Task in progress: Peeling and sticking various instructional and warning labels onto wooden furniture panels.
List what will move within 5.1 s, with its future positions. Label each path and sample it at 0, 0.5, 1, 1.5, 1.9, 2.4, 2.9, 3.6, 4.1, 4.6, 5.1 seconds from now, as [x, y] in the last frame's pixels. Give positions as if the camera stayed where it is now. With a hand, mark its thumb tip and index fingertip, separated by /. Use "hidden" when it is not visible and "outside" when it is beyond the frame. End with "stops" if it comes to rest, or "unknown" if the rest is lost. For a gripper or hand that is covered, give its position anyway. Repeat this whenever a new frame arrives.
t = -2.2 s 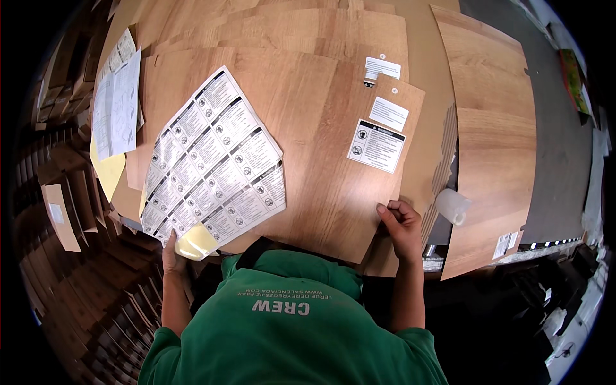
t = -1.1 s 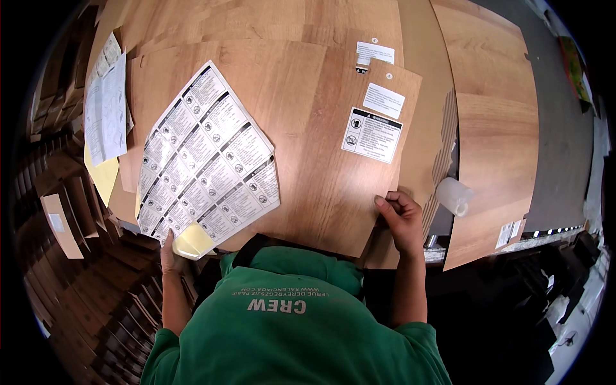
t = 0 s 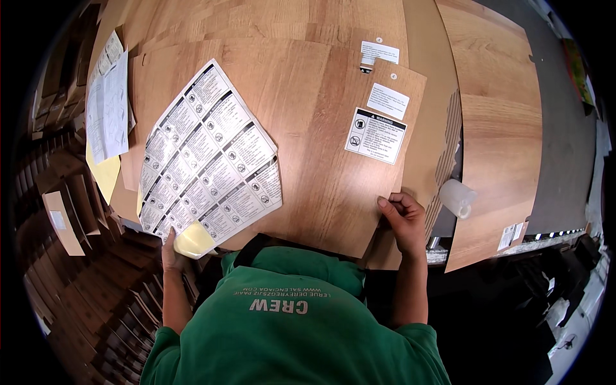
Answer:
sheet of warning labels: [209, 161] [209, 161] [209, 161] [211, 161] [215, 156] [234, 150] [231, 147] [230, 144] [211, 159] stops
left hand: [172, 230]/[177, 223] [174, 230]/[178, 224] [173, 230]/[178, 224] [174, 230]/[179, 224] [175, 225]/[180, 220] [172, 229]/[184, 218] [172, 236]/[178, 229] [139, 207]/[136, 200] [262, 192]/[257, 181] [333, 209]/[339, 182] unknown

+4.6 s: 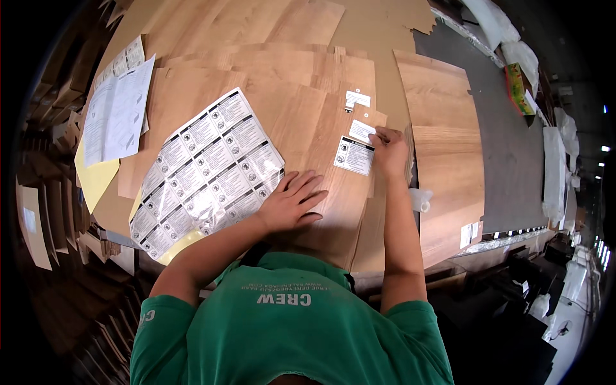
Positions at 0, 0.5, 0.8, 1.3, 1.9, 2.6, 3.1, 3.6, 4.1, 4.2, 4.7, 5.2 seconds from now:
small white instruction label: [362, 131] [363, 131] [382, 98] [365, 111] [364, 108] [366, 107] [377, 94] [372, 101] [374, 100] [376, 96] [387, 139] [396, 189]
small white instruction label: [358, 98] [358, 98] [358, 98] [358, 98] [355, 89] [358, 89] [357, 88] [358, 90] [359, 88] [359, 81] [382, 125] [398, 177]
right hand: [374, 137]/[378, 130] [377, 132]/[380, 131] [395, 99]/[395, 98] [369, 103]/[371, 100] [366, 94]/[371, 89] [368, 93]/[372, 92] [378, 78]/[379, 78] [375, 88]/[376, 88] [377, 85]/[379, 86] [380, 79]/[379, 83] [400, 136]/[400, 137] [408, 188]/[407, 181]

